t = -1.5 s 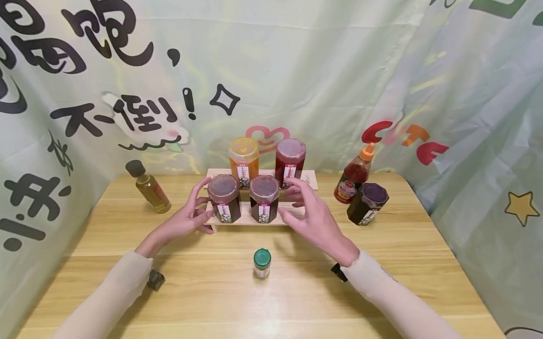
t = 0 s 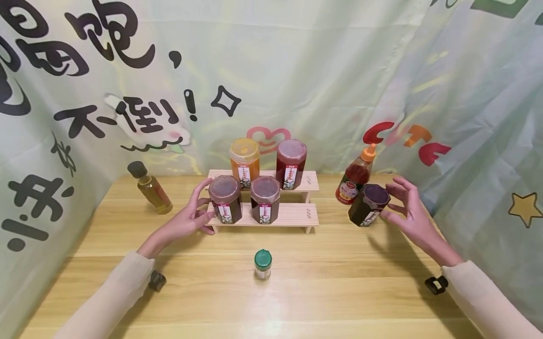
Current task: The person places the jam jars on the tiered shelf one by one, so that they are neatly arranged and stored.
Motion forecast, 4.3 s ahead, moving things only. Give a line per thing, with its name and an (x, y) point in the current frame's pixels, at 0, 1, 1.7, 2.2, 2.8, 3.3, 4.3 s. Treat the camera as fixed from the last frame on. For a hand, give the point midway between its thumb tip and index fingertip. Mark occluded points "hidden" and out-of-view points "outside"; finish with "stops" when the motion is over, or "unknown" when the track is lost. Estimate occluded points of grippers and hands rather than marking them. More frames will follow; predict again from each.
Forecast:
dark purple jam jar: (369, 205) (368, 206) (365, 215) (352, 222) (325, 212) (311, 206) (306, 201)
right hand: (394, 195) (378, 200) (373, 211) (359, 217) (334, 208) (318, 201) (313, 195)

